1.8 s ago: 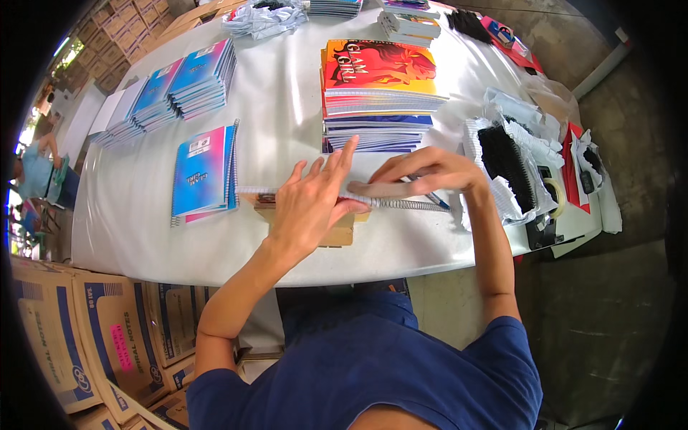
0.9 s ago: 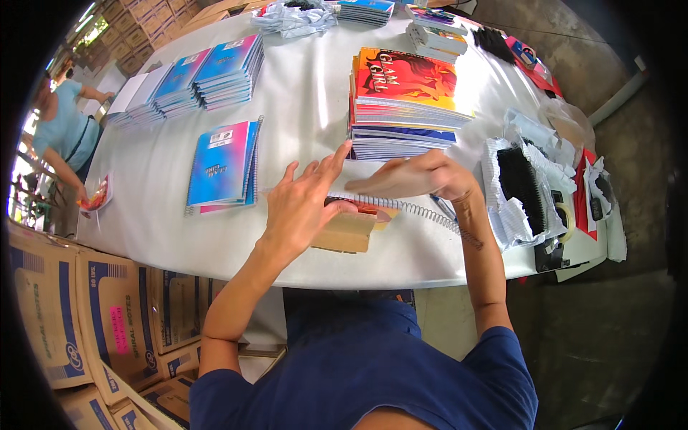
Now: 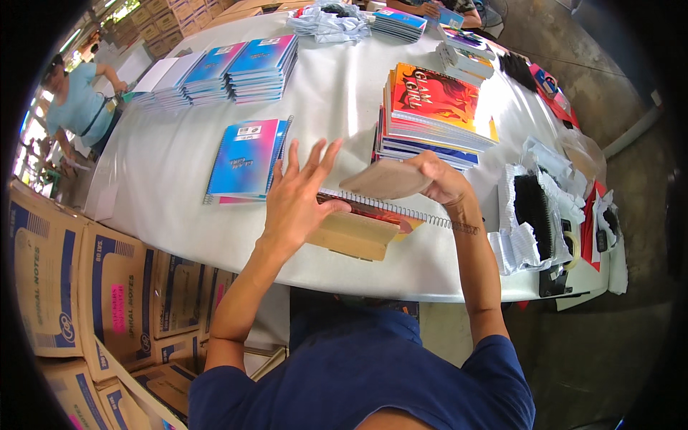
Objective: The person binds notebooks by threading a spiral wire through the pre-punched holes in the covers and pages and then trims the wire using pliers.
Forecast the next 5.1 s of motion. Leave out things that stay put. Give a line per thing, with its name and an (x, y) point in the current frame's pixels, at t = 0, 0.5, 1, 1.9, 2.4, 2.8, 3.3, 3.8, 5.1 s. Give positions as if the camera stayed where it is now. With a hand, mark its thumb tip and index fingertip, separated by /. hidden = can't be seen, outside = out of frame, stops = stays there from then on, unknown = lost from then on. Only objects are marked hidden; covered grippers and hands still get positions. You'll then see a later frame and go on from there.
Glam Girl notebook with orange front and blue-pink back: (353, 207) (356, 213) (359, 211) (330, 181) (328, 190) (329, 193) (245, 141) (250, 153) (250, 153)
Glam Girl notebook with orange front and blue-pink back: (441, 99) (441, 99) (441, 99) (441, 99) (441, 99) (441, 99) (441, 99) (448, 101) (351, 210)
brown rectangular pad: (385, 180) (363, 184) (346, 183) (393, 199) stops
blue-handled pliers: hidden hidden hidden (457, 213) (404, 249) (378, 261) (463, 224) stops
black spiral wire: (400, 210) (378, 208) (364, 202) (368, 184) (370, 200) (369, 207) (271, 139) (284, 154) (284, 154)
left hand: (345, 208)/(339, 138) (321, 199)/(285, 146) (321, 195)/(282, 145) (324, 243)/(351, 207) (359, 233)/(358, 197) (342, 231)/(359, 197) (261, 175)/(261, 142) (300, 158)/(296, 120) (272, 190)/(260, 150)
right hand: (423, 167)/(388, 175) (380, 183)/(365, 179) (356, 184)/(358, 181) (452, 242)/(462, 213) (393, 265)/(389, 241) (382, 266)/(369, 252) (469, 201)/(468, 193) (492, 119)/(496, 126) (507, 193)/(511, 192)

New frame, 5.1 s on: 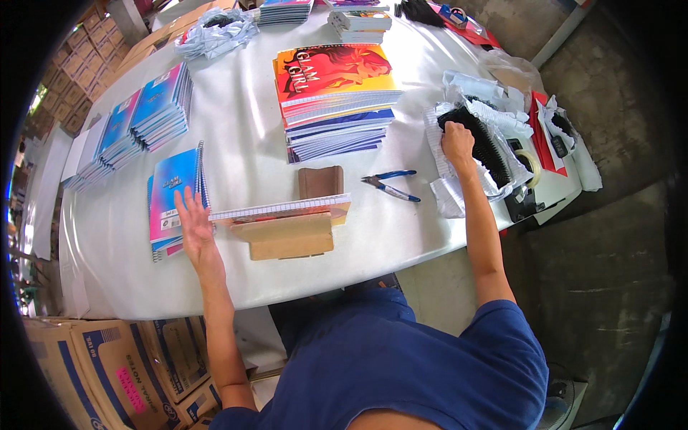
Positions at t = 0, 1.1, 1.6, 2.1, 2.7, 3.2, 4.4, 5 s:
Glam Girl notebook with orange front and blue-pink back: (282, 214) (279, 215) (280, 217) (280, 215) (282, 215) (278, 217) (288, 210) (299, 213)
brown rectangular pad: (320, 183) (320, 183) (316, 179) (363, 190) (349, 180) (358, 178) (336, 181) (336, 170)
black spiral wire: hidden (382, 193) (373, 212) (383, 201) (388, 191) (408, 191) (371, 190) (356, 193)
left hand: (198, 228)/(178, 192) (340, 207)/(346, 167) (357, 229)/(358, 180) (345, 215)/(322, 143) (348, 212)/(322, 142) (358, 215)/(348, 171) (333, 212)/(310, 144) (303, 213)/(277, 145)
right hand: (444, 133)/(448, 131) (366, 197)/(357, 188) (324, 198)/(321, 187) (369, 187)/(345, 182) (354, 182)/(349, 176) (370, 209)/(366, 203) (345, 186)/(340, 175) (346, 147)/(326, 165)

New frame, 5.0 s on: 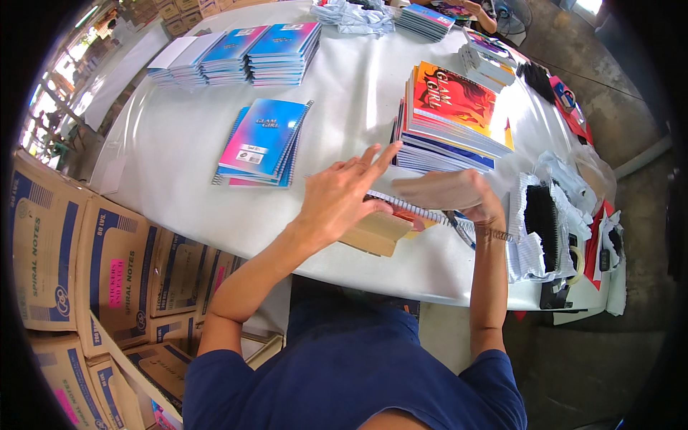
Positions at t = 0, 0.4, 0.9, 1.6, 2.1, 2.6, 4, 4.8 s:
Glam Girl notebook with orange front and blue-pink back: (382, 210) (378, 205) (378, 206) (373, 202) (375, 202) (332, 150) (290, 110) (247, 108)
brown rectangular pad: (435, 190) (411, 186) (406, 176) (384, 166) (357, 172) (410, 199) stops
black spiral wire: (441, 218) (434, 213) (417, 207) (400, 201) (385, 197) (351, 119) (294, 96) (294, 133)
left hand: (387, 212)/(402, 143) (376, 209)/(391, 141) (362, 202)/(365, 132) (344, 189)/(311, 128) (340, 185)/(307, 129) (260, 93)/(284, 76) (268, 124)/(265, 86) (206, 89)/(217, 76)
right hand: (453, 176)/(425, 181) (418, 181)/(405, 182) (427, 152)/(403, 161) (390, 158)/(377, 168) (359, 165)/(358, 169) (413, 222)/(412, 191) (457, 227)/(461, 214) (269, 129)/(267, 113)

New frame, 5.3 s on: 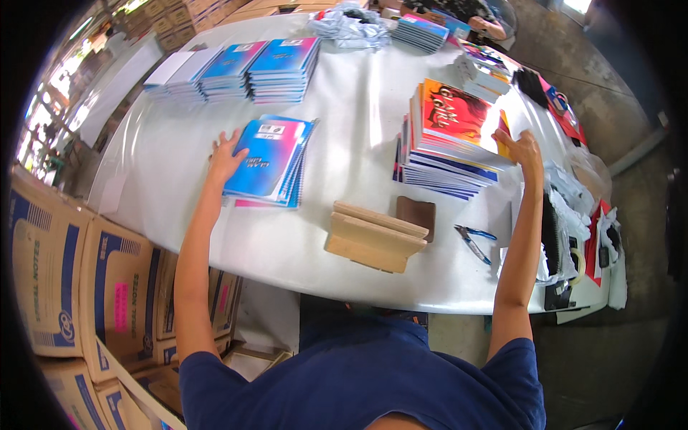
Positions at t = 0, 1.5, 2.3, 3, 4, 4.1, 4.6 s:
Glam Girl notebook with orange front and blue-pink back: (464, 117) (384, 227) (389, 225) (376, 221) stops
brown rectangular pad: (415, 216) (415, 216) (415, 216) (415, 216) (475, 229) (450, 227) (437, 221)
black spiral wire: hidden hidden hidden (453, 239) (469, 240) (462, 243) (458, 245)
left hand: (246, 149)/(240, 128) (335, 226)/(320, 171) (335, 200)/(300, 145) (434, 239)/(446, 208) (431, 247)/(448, 182) (430, 248)/(448, 181) (416, 241)/(433, 177)
right hand: (494, 130)/(513, 135) (438, 256)/(430, 237) (544, 195)/(544, 185) (451, 248)/(450, 241) (491, 237)/(463, 224) (458, 232)/(440, 221) (456, 226)/(434, 218)

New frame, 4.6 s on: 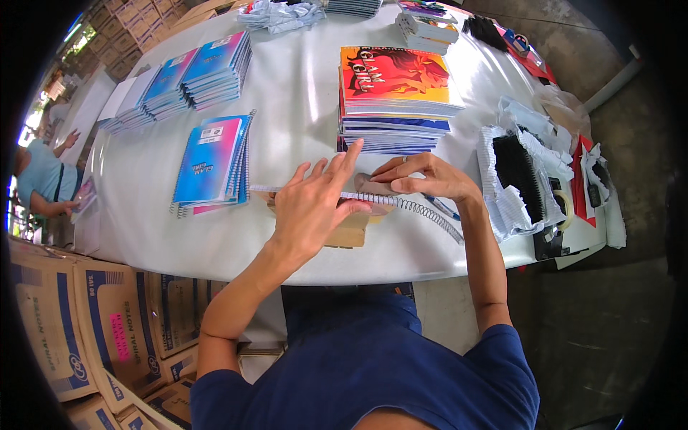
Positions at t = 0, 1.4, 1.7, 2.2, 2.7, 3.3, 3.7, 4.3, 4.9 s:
Glam Girl notebook with orange front and blue-pink back: (320, 200) (338, 197) (335, 196) (335, 197) (338, 197) (298, 197) (293, 193) (221, 139) (216, 162)
brown rectangular pad: (378, 186) (344, 171) (341, 164) (314, 173) (358, 173) (387, 185) stops
blue-handled pliers: (441, 205) (441, 205) (441, 205) (441, 205) (441, 205) (439, 194) (360, 234) (419, 179) (425, 181)
black spiral wire: (414, 207) (365, 184) (356, 187) (347, 189) (343, 187) (334, 202) (338, 194) (219, 113) (249, 154)
left hand: (365, 212)/(363, 140) (315, 193)/(262, 131) (302, 192)/(251, 143) (293, 188)/(243, 145) (278, 190)/(288, 156) (321, 233)/(323, 185) (324, 213)/(334, 176) (184, 152)/(183, 106) (140, 215)/(128, 212)
right hand: (404, 187)/(383, 182) (362, 161)/(351, 165) (372, 136)/(347, 155) (319, 160)/(321, 168) (363, 174)/(362, 169) (440, 207)/(445, 187) (362, 251)/(368, 220) (425, 188)/(426, 173) (430, 193)/(437, 172)

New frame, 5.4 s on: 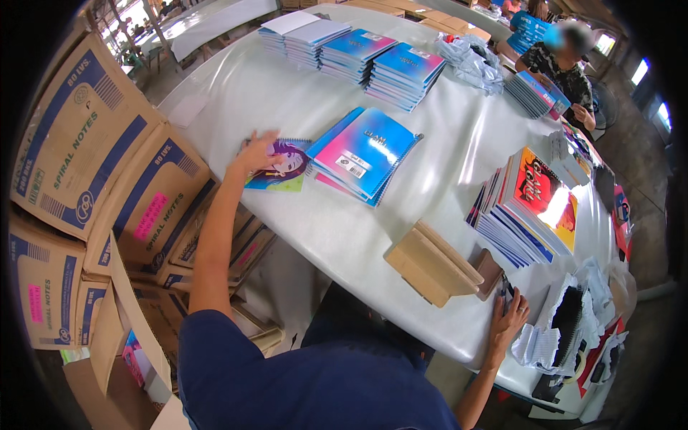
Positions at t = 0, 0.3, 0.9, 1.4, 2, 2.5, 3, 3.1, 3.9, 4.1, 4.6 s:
Glam Girl notebook with orange front: (546, 197) (546, 197) (546, 197) (546, 197) (546, 197) (546, 197) (548, 199) (550, 201) (452, 261) (443, 260) (442, 258)
small notebook with a woman's portrait and blue-pink back: (275, 164) (268, 179) (275, 206) (250, 193) (362, 145) (353, 143) (353, 143) (353, 143) (353, 143) (353, 143) (332, 120)
left hand: (284, 157)/(276, 133) (269, 167)/(248, 151) (254, 207)/(242, 206) (223, 200)/(229, 193) (338, 134)/(364, 124) (393, 139)/(410, 126) (416, 144)/(419, 117) (425, 137)/(423, 106) (439, 242)/(448, 185) (410, 224)/(405, 156) (300, 129)/(310, 102)
right hand: (503, 300)/(518, 289) (501, 303)/(518, 292) (501, 303)/(519, 292) (497, 302)/(516, 291) (498, 301)/(516, 292) (534, 305)/(537, 299) (573, 235)/(569, 240) (576, 233)/(574, 237) (461, 300)/(472, 283) (461, 303)/(472, 285) (540, 289)/(539, 286)

